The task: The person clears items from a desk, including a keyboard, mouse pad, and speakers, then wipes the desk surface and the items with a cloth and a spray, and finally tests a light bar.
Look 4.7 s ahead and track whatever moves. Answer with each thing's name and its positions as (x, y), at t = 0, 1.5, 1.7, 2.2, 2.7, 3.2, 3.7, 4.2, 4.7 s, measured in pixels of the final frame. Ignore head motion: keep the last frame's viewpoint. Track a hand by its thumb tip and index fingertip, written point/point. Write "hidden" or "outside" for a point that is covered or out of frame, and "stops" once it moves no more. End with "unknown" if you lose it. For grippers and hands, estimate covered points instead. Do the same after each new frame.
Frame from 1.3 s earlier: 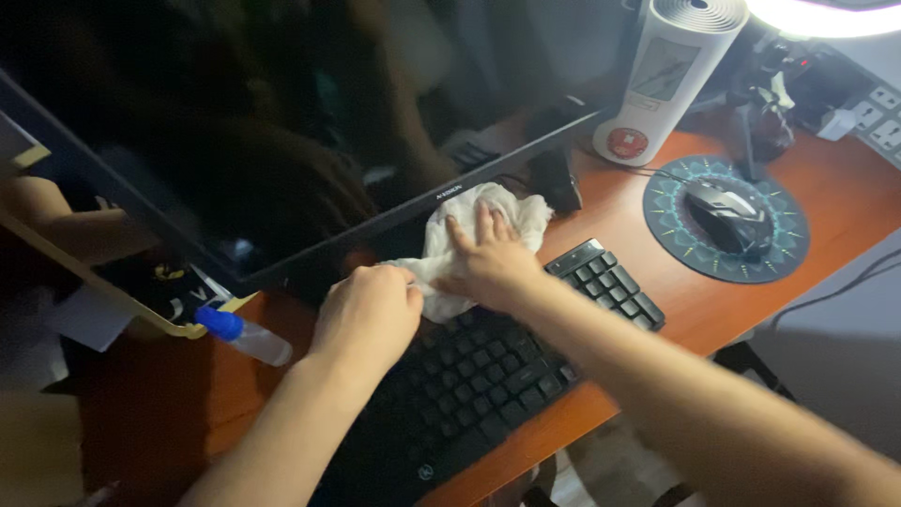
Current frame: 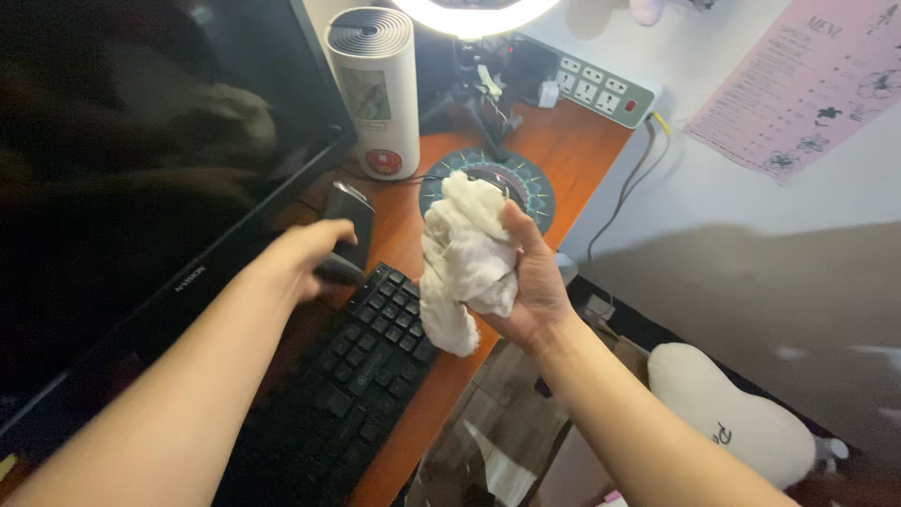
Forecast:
white cloth: (467, 256) (274, 176) (232, 213) (251, 221) (218, 188) (148, 239) (238, 318) (426, 238) (361, 281)
small black speaker: (346, 232) (285, 273) (276, 288) (259, 270) (268, 268) (216, 343) (178, 286) (298, 234) (286, 241)
left hand: (354, 237)/(351, 239) (234, 225)/(301, 217) (233, 233)/(293, 228) (211, 236)/(267, 224) (231, 251)/(271, 243) (156, 251)/(235, 243) (96, 248)/(185, 245) (307, 281)/(276, 197) (290, 287)/(265, 215)
right hand: (508, 205)/(456, 198) (323, 195)/(316, 175) (292, 261)/(279, 220) (305, 225)/(294, 207) (286, 204)/(283, 175) (195, 280)/(180, 246) (252, 359)/(260, 308) (416, 176)/(432, 171) (293, 246)/(304, 221)

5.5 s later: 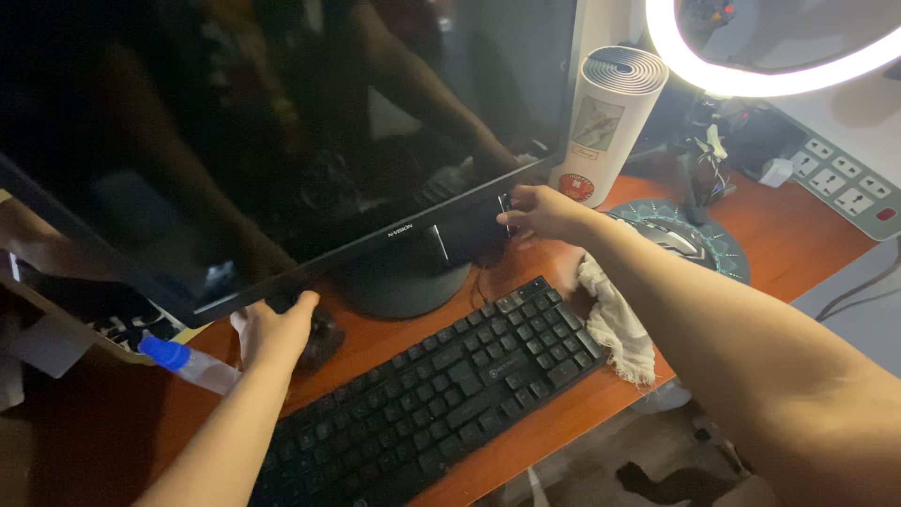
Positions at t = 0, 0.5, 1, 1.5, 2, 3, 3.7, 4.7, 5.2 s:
white cloth: (617, 324) (617, 324) (617, 324) (617, 324) (617, 324) (646, 291) (570, 271) (610, 349) (574, 378)
small black speaker: (473, 228) (465, 229) (469, 227) (462, 224) (454, 226) (474, 230) stops
small black speaker: (318, 335) (371, 281) (377, 264) (369, 265) (362, 273) (359, 285) stops
left hand: (310, 295)/(249, 291) (349, 256)/(301, 306) (358, 285)/(331, 290) (352, 284)/(318, 265) (343, 294)/(300, 276) (246, 485)/(216, 451) (424, 327)/(419, 313) (554, 461)/(531, 446) (529, 452)/(545, 438)
right hand: (501, 219)/(510, 214) (494, 225)/(499, 203) (496, 228)/(494, 190) (490, 219)/(493, 198) (481, 227)/(492, 192) (653, 262)/(658, 244) (560, 261)/(562, 240) (824, 328)/(733, 309) (640, 399)/(595, 366)

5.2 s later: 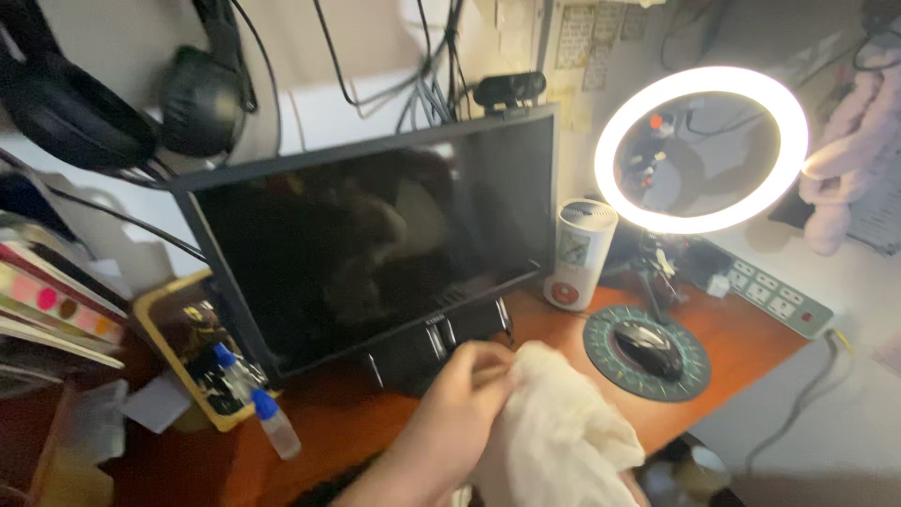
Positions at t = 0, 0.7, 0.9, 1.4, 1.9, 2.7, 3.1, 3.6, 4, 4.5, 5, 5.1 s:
white cloth: (556, 430) (646, 408) stops
white LED light bar: hidden hidden hidden hidden hidden hidden (593, 386) (489, 359) (481, 367) (466, 371) stops
left hand: (507, 362)/(514, 370) (406, 394)/(414, 398) (411, 413)/(415, 413) unknown
right hand: (576, 407)/(555, 395) (603, 382)/(602, 359) (597, 374)/(592, 351) unknown

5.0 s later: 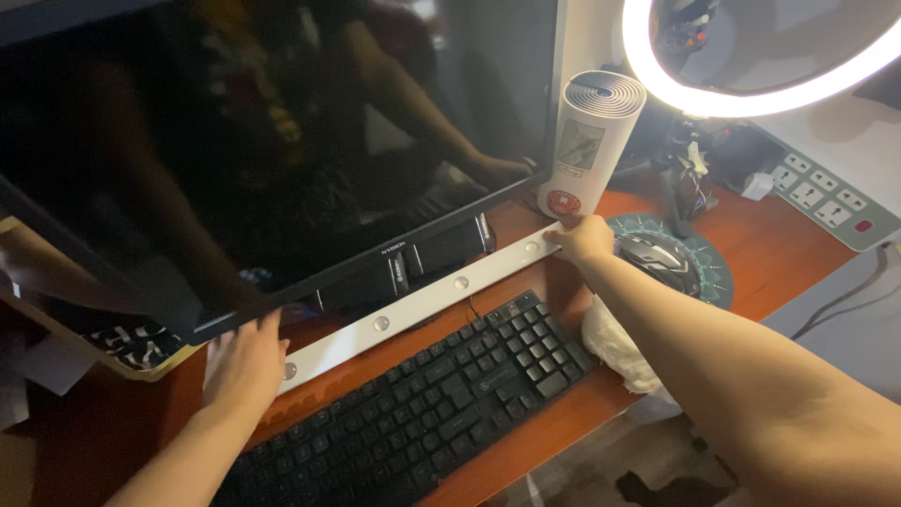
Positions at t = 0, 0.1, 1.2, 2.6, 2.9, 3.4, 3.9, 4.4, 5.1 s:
clear spray bottle with blue cap: hidden hidden (177, 382) (68, 506) stops
left hand: (293, 341)/(278, 304) (288, 343)/(276, 303) (200, 387)/(173, 391) (221, 406)/(205, 406) (227, 422)/(215, 415) (217, 413)/(212, 409) stops
right hand: (548, 236)/(560, 222) (547, 237)/(561, 224) (547, 242)/(559, 231) (550, 245)/(563, 246) stops

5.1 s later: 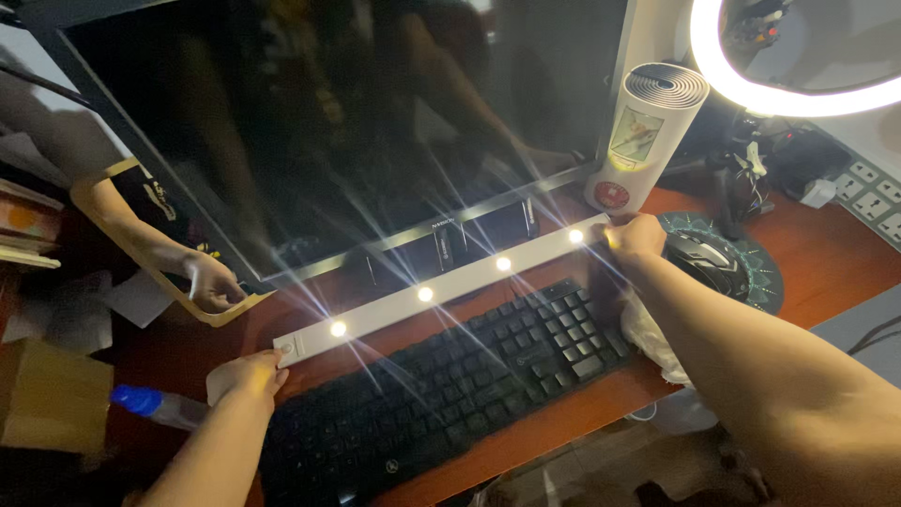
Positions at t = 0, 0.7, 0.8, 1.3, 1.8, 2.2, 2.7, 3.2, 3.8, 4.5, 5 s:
white cloth: (650, 335) (650, 335) (650, 335) (650, 335) (650, 335) (650, 335) (650, 335) (677, 355) (646, 375) (675, 330) (702, 372)
black keyboard: (443, 387) (443, 387) (443, 387) (443, 387) (443, 387) (443, 387) (443, 387) (444, 404) (444, 396) (490, 350) (493, 374)
left hand: (277, 349)/(273, 355) (276, 354)/(273, 358) (275, 353)/(270, 358) (274, 353)/(271, 354) (280, 351)/(275, 352) (282, 343)/(281, 336) (283, 336)/(280, 332) (297, 437)/(262, 395) (298, 411)/(272, 398) (347, 386)/(324, 380) (307, 352)/(294, 345)
right hand: (601, 231)/(614, 226) (601, 241)/(624, 241) (600, 241)/(625, 240) (601, 237)/(615, 233) (612, 235)/(626, 231) (612, 232)/(629, 229) (604, 230)/(627, 235) (680, 333)/(690, 297) (666, 336)/(665, 328) (717, 289)/(677, 289) (766, 342)/(725, 338)

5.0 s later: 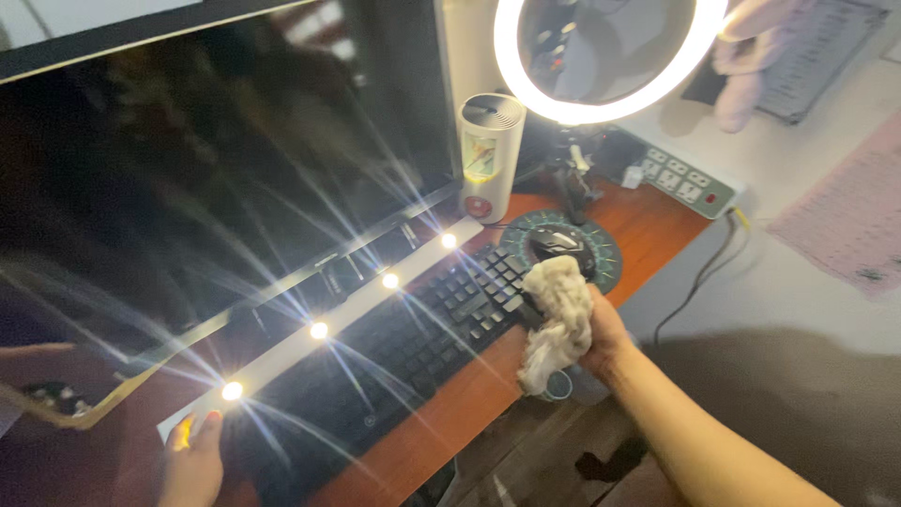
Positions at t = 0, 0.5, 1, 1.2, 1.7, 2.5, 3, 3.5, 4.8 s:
white cloth: (558, 318) (583, 361) (435, 440) (487, 420) (563, 489) (456, 457) (527, 376) outside (568, 314)
black keyboard: (387, 361) (410, 360) stops
white LED light bar: (339, 317) (339, 317) (339, 317) (339, 317) (339, 317) (339, 317) (339, 317) (339, 317) (362, 308)
left hand: (214, 416)/(199, 417) (233, 405)/(208, 402) (358, 496)/(350, 476) outside (522, 459)/(511, 415) outside outside (201, 493)/(192, 476) (200, 423)/(205, 431)
right hand: (574, 276)/(549, 281) (628, 319)/(572, 323) (526, 408)/(508, 399) (640, 383)/(607, 375) (611, 450)/(565, 448) (427, 493)/(470, 444) (501, 414)/(515, 379) outside/(425, 501) (485, 227)/(491, 227)

